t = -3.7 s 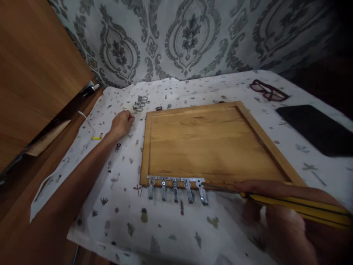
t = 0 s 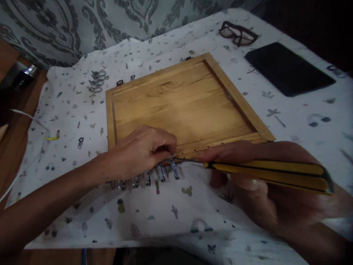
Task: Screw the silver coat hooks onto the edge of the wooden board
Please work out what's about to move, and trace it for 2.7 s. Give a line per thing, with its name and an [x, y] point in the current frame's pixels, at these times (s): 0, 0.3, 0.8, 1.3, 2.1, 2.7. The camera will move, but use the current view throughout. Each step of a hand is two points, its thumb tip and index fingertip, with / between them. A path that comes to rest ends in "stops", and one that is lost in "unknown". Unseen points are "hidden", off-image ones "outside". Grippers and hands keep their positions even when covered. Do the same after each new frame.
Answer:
left hand: [167, 154]/[170, 160] [167, 155]/[170, 162] [169, 155]/[177, 160] [168, 157]/[172, 161] [185, 191]/[164, 158] [182, 179]/[165, 160]
right hand: [220, 173]/[213, 153] [221, 173]/[209, 154] [219, 173]/[208, 154] [219, 171]/[208, 157] [219, 169]/[210, 161] [220, 169]/[213, 154]

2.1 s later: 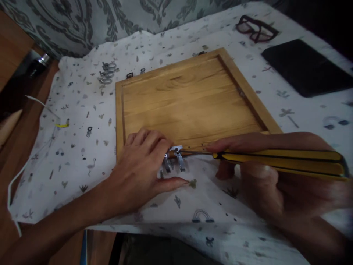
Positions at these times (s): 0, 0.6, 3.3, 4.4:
yellow and black screwdriver: [251, 158] [250, 159] hidden [191, 118]
left hand: [190, 181]/[171, 150] [187, 171]/[172, 152] stops
right hand: [229, 160]/[221, 151] [231, 160]/[224, 144] unknown

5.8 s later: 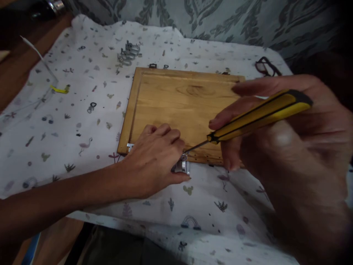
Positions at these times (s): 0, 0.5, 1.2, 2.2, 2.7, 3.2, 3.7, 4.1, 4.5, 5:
yellow and black screwdriver: [237, 127] [251, 135] [248, 132] [251, 131] [265, 123] [220, 113] [211, 126] stops
small dark screw: hidden hidden hidden hidden hidden hidden hidden hidden [117, 72] [199, 114]
left hand: [188, 176]/[176, 155] [188, 177]/[175, 156] [188, 175]/[175, 157] [188, 176]/[176, 156] [187, 176]/[176, 156] [191, 181]/[175, 156] [192, 179]/[176, 160] [194, 176]/[184, 161] [190, 175]/[182, 162] [188, 172]/[175, 157]
right hand: [253, 123]/[241, 94] [260, 140]/[262, 113] [265, 136]/[247, 104] [262, 125]/[245, 121] [286, 118]/[260, 113] [230, 102]/[229, 103] unknown

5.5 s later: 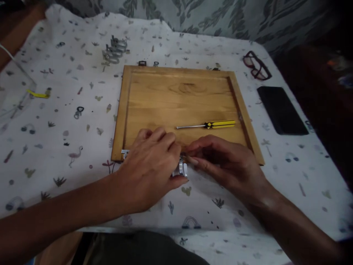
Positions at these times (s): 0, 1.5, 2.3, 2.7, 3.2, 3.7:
left hand: [186, 174]/[173, 159] [188, 170]/[175, 156] [188, 176]/[179, 154] [188, 175]/[179, 154] [188, 175]/[176, 156] [187, 176]/[172, 160]
right hand: [188, 159]/[188, 154] [176, 157]/[175, 139] [171, 158]/[174, 143] [172, 158]/[175, 143] [175, 159]/[175, 145] [214, 122]/[211, 118]

